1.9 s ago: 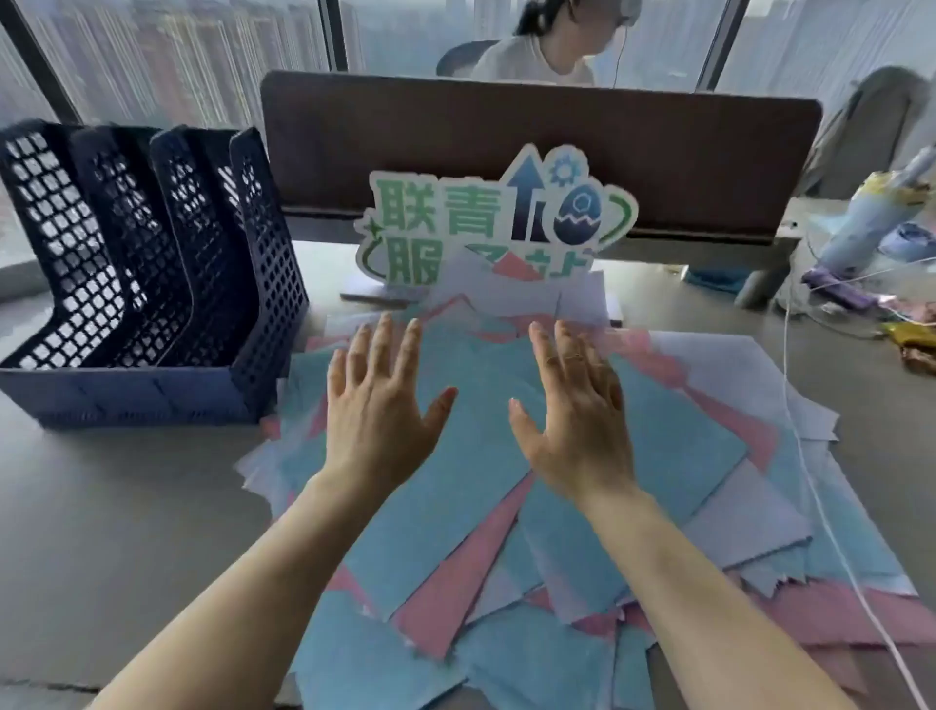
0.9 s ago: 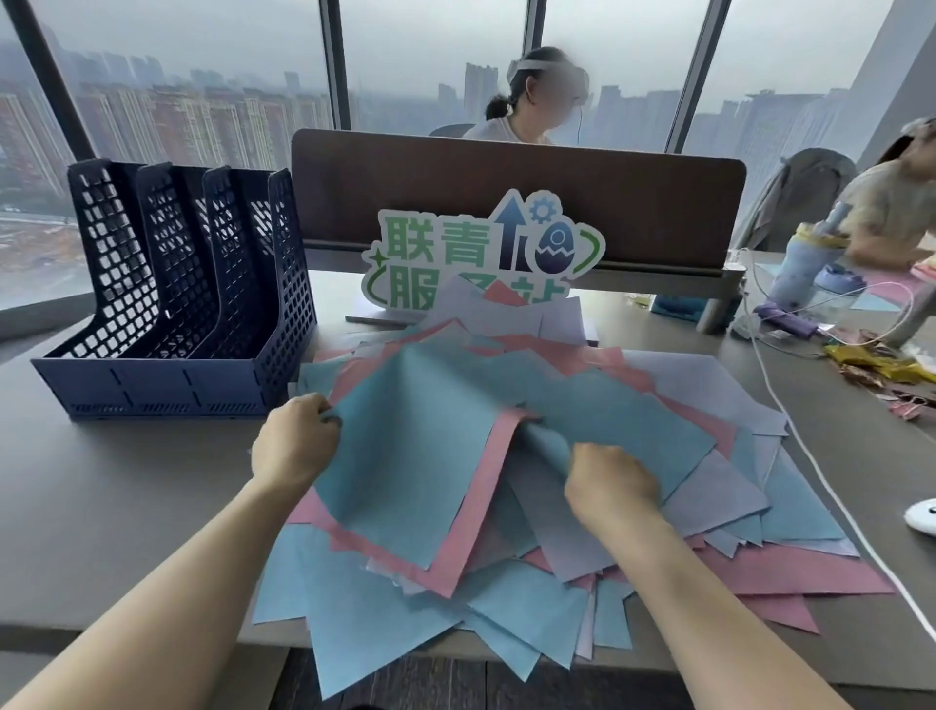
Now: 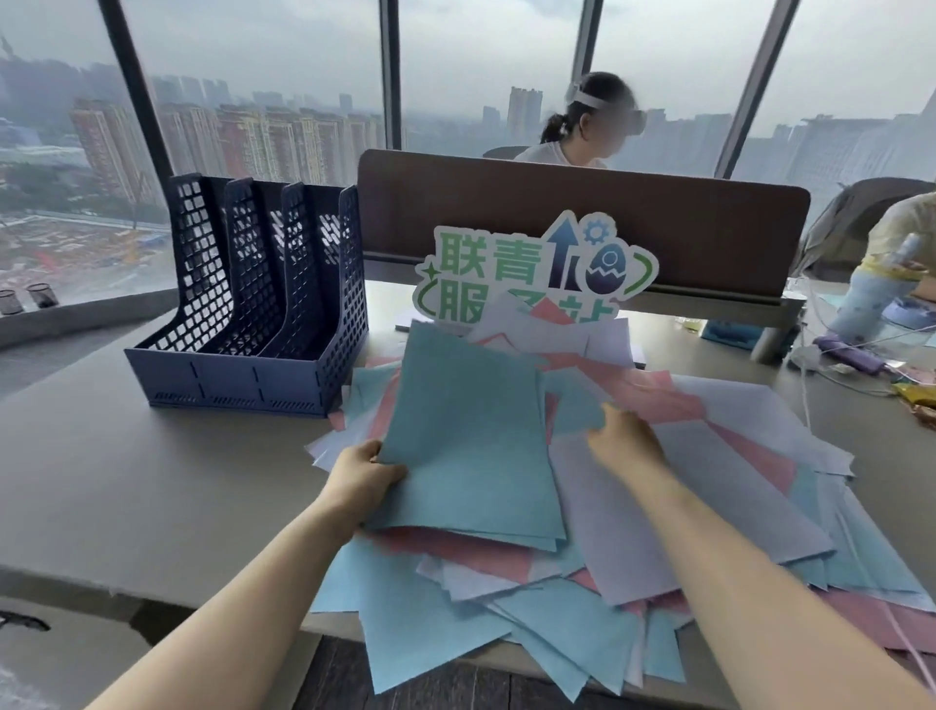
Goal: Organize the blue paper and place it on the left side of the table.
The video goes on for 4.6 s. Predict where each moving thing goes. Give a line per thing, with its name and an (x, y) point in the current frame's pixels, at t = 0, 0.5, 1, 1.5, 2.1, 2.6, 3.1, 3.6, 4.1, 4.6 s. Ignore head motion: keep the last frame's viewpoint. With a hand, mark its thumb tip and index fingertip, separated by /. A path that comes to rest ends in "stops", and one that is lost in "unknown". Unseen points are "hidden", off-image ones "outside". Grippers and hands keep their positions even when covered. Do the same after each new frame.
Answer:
stack of blue paper: (471, 439) (455, 435) (414, 401) (361, 389) (362, 422) (407, 450) (375, 338) (338, 367) (143, 415) outside
blue paper sheet: (576, 401) (562, 386) (580, 252) (562, 388) (499, 422) (419, 450) hidden hidden hidden hidden
left hand: (405, 479)/(410, 462) (393, 478)/(399, 461) (355, 469)/(374, 441) (313, 468)/(326, 436) (322, 483)/(340, 451) (360, 471)/(359, 450) (330, 419)/(319, 384) (307, 412)/(296, 397) (134, 442)/(124, 405) outside
right hand: (597, 432)/(600, 419) (595, 404)/(608, 400) (644, 258)/(653, 238) (633, 383)/(636, 386) (558, 339)/(559, 359) (480, 428)/(471, 428) (468, 336)/(454, 317) (425, 376)/(423, 349) (273, 401)/(284, 427) (42, 504)/(33, 517)

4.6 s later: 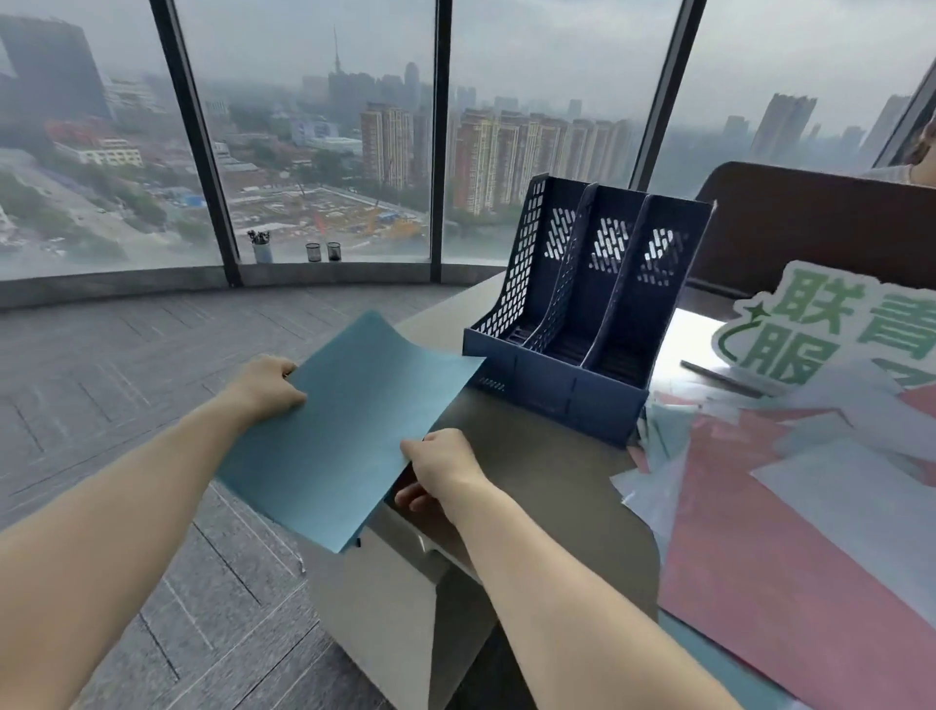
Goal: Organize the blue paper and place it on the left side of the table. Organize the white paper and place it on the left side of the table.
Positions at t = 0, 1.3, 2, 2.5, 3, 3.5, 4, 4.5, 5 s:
stack of blue paper: (348, 425) (718, 502) stops
stack of white paper: (863, 534) outside (846, 544) (826, 563) (793, 532) (800, 513) (812, 496) outside (868, 640)
left hand: (296, 402)/(301, 397) (735, 541)/(748, 534) (785, 546)/(788, 536) (770, 549)/(749, 535) (717, 504)/(726, 500) (727, 452)/(762, 446) (753, 434)/(782, 429) (845, 449)/(878, 491) (804, 560)/(797, 536)
right hand: (409, 453)/(400, 461) (926, 631)/(931, 590) outside outside outside outside outside outside outside

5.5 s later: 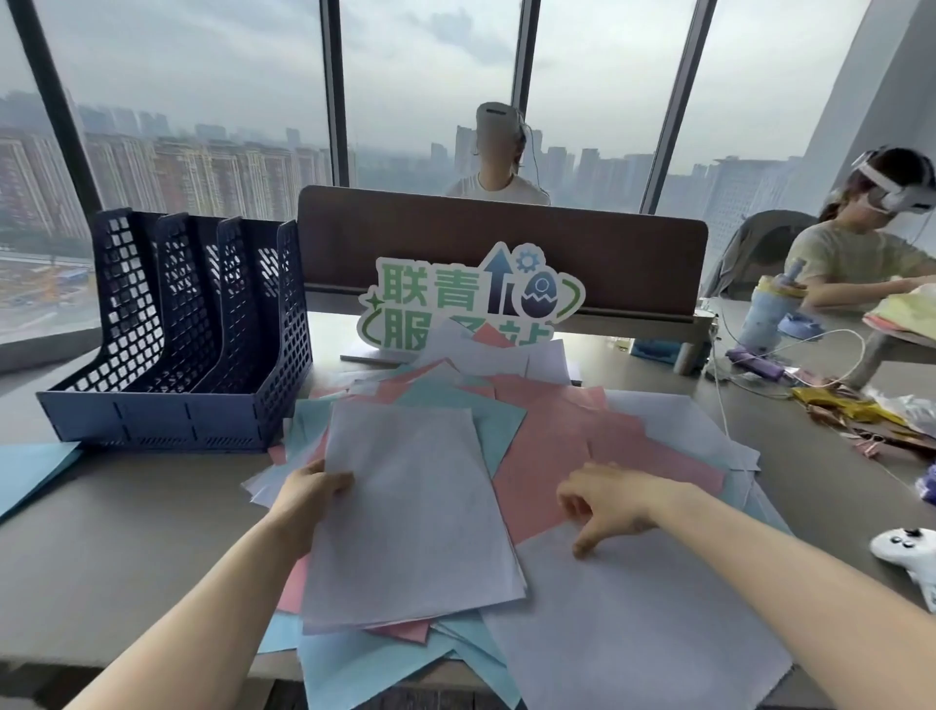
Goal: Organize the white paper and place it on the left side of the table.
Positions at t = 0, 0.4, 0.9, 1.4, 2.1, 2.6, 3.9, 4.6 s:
stack of white paper: (409, 512) (407, 510) (406, 504) (394, 521) (457, 478) (455, 492) (447, 465) (421, 352)
white paper sheet: (636, 622) (649, 642) (623, 539) (465, 437) hidden hidden hidden hidden
left hand: (352, 489)/(360, 470) (349, 488)/(355, 467) (344, 486)/(349, 461) (329, 458)/(348, 460) (286, 459)/(292, 444) (302, 475)/(295, 482) (306, 438)/(314, 444) (375, 355)/(366, 343)
right hand: (571, 554)/(572, 519) (597, 564)/(594, 520) (619, 460)/(628, 463) (536, 421)/(537, 440) (501, 458)/(499, 457) (503, 474)/(500, 477) (520, 434)/(515, 448) (472, 351)/(475, 323)

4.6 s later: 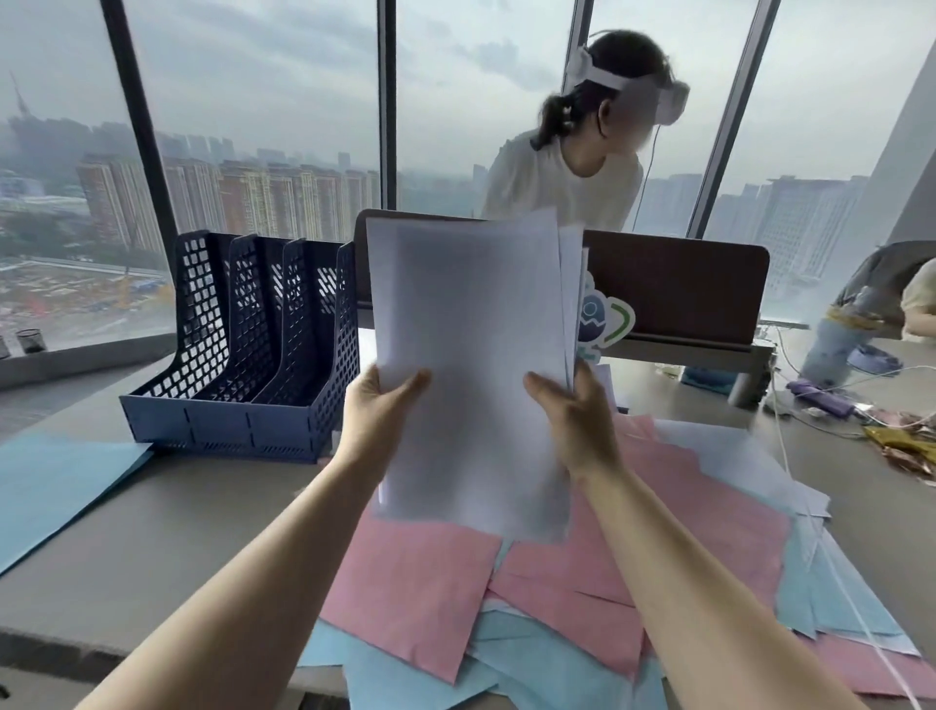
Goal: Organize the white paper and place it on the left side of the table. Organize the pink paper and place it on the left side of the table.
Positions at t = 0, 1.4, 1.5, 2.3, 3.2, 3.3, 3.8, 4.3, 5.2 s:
stack of white paper: (471, 373) (153, 586) (152, 580) (123, 580) stops
stack of pink paper: (417, 586) (417, 586) (417, 586) (417, 586) (430, 542) (432, 518) (447, 501) (446, 530) (448, 498)
pink paper sheet: hidden hidden hidden (591, 506) (609, 511) (658, 475) (576, 426) (487, 477) (486, 441)
pink paper sheet: hidden hidden hidden hidden (744, 595) (744, 595) (744, 595) (744, 595) (672, 524)
left hand: (430, 376)/(421, 364) (46, 575)/(69, 566) (26, 577)/(43, 575) (312, 516)/(289, 535) (361, 517)/(362, 519) (366, 508)/(367, 510) (390, 524)/(400, 498) (412, 521)/(406, 507) (400, 507)/(387, 496)
right hand: (526, 377)/(529, 348) (243, 573)/(228, 581) (237, 570)/(219, 579) (482, 496)/(486, 502) (650, 517)/(660, 517) (701, 489)/(709, 495) (574, 472)/(563, 483) (505, 506)/(499, 527) (615, 503)/(608, 495)

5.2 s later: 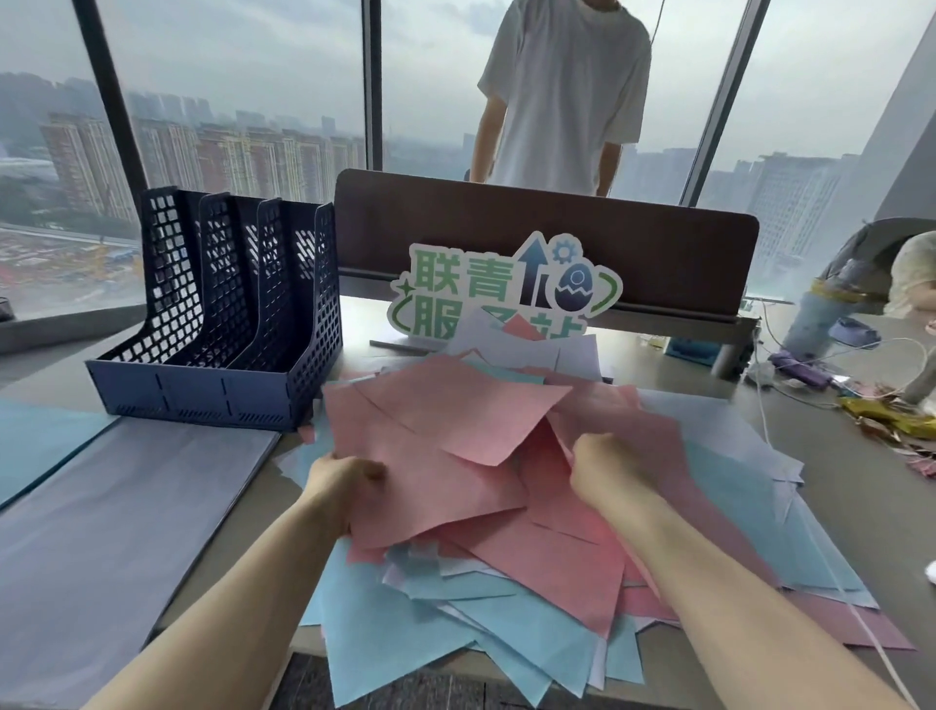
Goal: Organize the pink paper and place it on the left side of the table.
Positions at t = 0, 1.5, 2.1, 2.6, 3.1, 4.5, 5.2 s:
stack of pink paper: (427, 461) (375, 453) (390, 441) (425, 475) (443, 485) (445, 485) (425, 469)
pink paper sheet: (651, 483) (459, 422) (393, 461) (432, 507) (473, 499) (476, 507) hidden
pink paper sheet: hidden (598, 482) (598, 482) (601, 511) (594, 515) (583, 509) (596, 432)
left hand: (381, 473)/(368, 462) (371, 479)/(378, 468) (384, 444)/(391, 466) (363, 479)/(364, 476) (359, 483)/(360, 480) (362, 484)/(362, 483) (339, 462)/(361, 433)
right hand: (596, 468)/(590, 461) (449, 459)/(462, 442) (383, 467)/(385, 482) (588, 471)/(622, 457) (609, 470)/(638, 468) (615, 462)/(618, 463) (599, 342)/(597, 353)

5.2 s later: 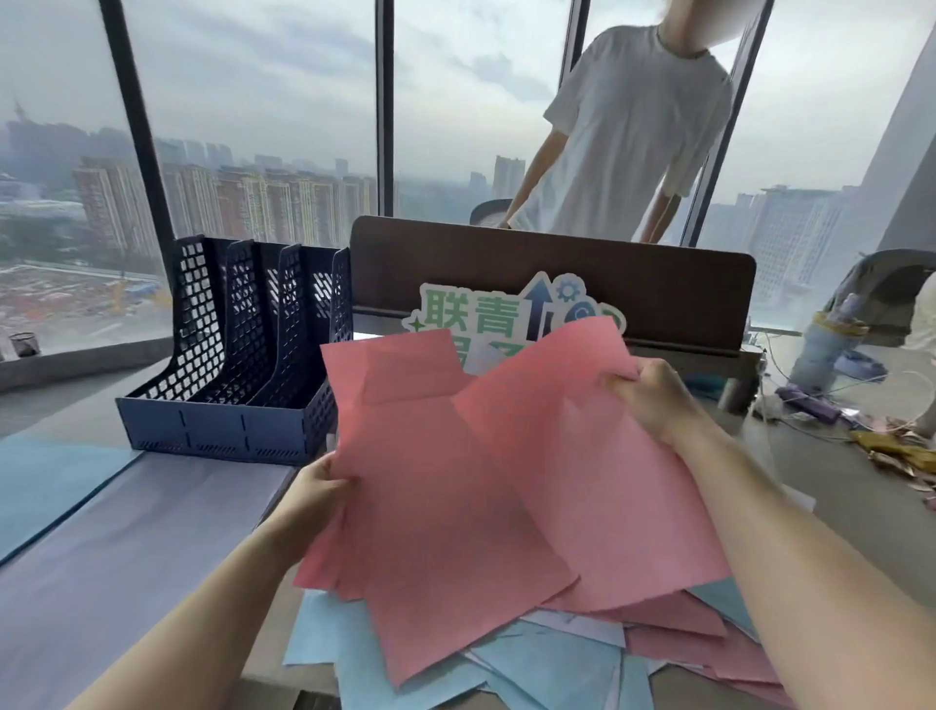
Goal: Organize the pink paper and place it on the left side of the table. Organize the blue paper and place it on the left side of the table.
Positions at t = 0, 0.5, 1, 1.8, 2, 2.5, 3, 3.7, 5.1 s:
stack of pink paper: (436, 505) (430, 492) (449, 492) (440, 409) (434, 415) (423, 418) (329, 579) (305, 609) (305, 617)
pink paper sheet: (600, 468) (574, 402) (454, 494) hidden hidden hidden hidden hidden hidden
blue paper sheet: (495, 441) (495, 441) (495, 441) (495, 441) (495, 441) (495, 441) (495, 441) (495, 441) (445, 516)
left hand: (351, 497)/(373, 468) (346, 478)/(372, 449) (384, 432)/(390, 419) (407, 426)/(395, 410) (400, 422)/(382, 407) (358, 422)/(362, 398) (266, 543)/(287, 510) (246, 533)/(258, 499) (397, 518)/(386, 494)
right hand: (601, 379)/(600, 390) (596, 319)/(594, 332) (509, 418)/(519, 405) (507, 410)/(517, 393) (502, 436)/(489, 449) (497, 409)/(486, 399) (427, 515)/(433, 534) (416, 537)/(419, 560) (610, 551)/(616, 510)

